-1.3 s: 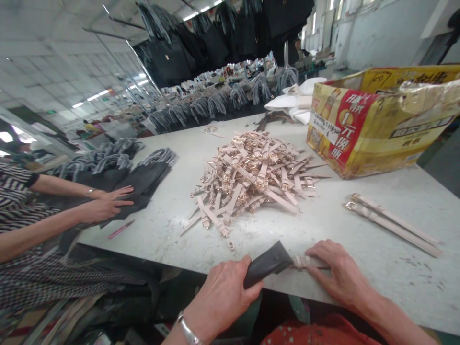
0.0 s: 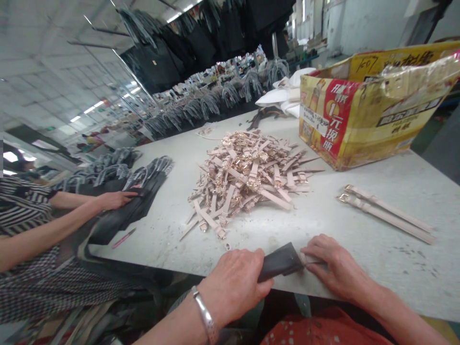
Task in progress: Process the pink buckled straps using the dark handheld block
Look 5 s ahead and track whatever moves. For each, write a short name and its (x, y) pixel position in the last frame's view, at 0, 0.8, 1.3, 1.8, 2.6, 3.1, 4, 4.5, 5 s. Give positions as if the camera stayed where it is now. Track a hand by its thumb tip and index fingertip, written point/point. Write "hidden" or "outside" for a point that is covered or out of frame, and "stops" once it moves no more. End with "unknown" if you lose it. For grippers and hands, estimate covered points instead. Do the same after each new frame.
dark handheld block (nozzle): (278, 263) (278, 269) (286, 267) (264, 258) (280, 283) (285, 282) (278, 277) (284, 272) (290, 273)
pink buckled strap: (315, 261) (311, 261) (314, 263) (307, 274) (320, 274) (321, 273) (317, 269) (320, 268) (323, 268)
left hand: (268, 278)/(260, 271) (269, 286)/(262, 279) (281, 290)/(268, 277) (259, 281)/(247, 273) (271, 306)/(263, 294) (274, 306)/(267, 292) (269, 304)/(261, 292) (275, 295)/(265, 284) (281, 295)/(270, 285)
right hand: (309, 263)/(300, 258) (305, 260)/(300, 259) (307, 264)/(304, 261) (310, 271)/(306, 270) (312, 275)/(308, 276) (313, 274)/(310, 278) (314, 273)/(308, 271) (314, 268)/(300, 261) (315, 265)/(303, 264)

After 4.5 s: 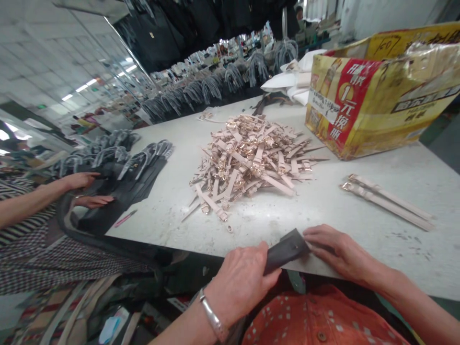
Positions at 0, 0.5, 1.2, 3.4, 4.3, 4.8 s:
dark handheld block (nozzle): (285, 251) (290, 252) (284, 245) hidden (277, 242) (281, 240)
pink buckled strap: (321, 247) (323, 248) (319, 245) (384, 201) stops
pink buckled strap: hidden hidden hidden (296, 222) (314, 238) (315, 238)
right hand: (313, 249)/(300, 242) (313, 247)/(303, 246) (312, 248)/(301, 246) (296, 222)/(291, 219) (303, 240)/(295, 237) (309, 240)/(299, 237)

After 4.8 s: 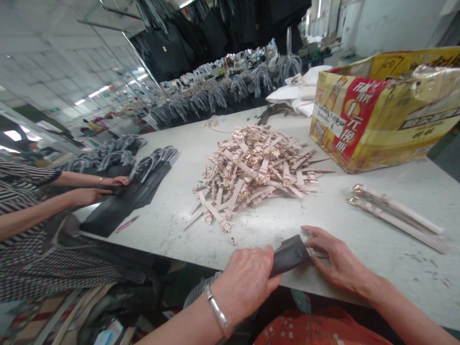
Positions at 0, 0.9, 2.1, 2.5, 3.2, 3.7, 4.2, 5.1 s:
dark handheld block (nozzle): (287, 257) (281, 245) (266, 265) (270, 265) (275, 257) (269, 258) (278, 263) (290, 253)
left hand: (277, 276)/(268, 265) (273, 263)/(264, 254) (257, 283)/(251, 277) (259, 285)/(252, 277) (265, 275)/(256, 269) (261, 274)/(254, 269) (266, 284)/(258, 273) (279, 269)/(271, 258)
right hand: (316, 257)/(305, 253) (316, 251)/(305, 248) (307, 261)/(299, 260) (301, 256)/(303, 265) (301, 244)/(303, 252) (326, 266)/(330, 276) (315, 252)/(305, 248) (316, 248)/(310, 248)

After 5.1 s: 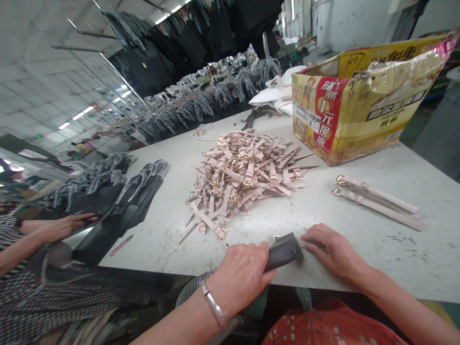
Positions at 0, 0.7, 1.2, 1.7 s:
dark handheld block (nozzle): (281, 252) (279, 241) (273, 235) (272, 227)
left hand: (271, 269)/(263, 260) (271, 256)/(260, 247) (266, 249)/(256, 242) (265, 240)/(256, 237)

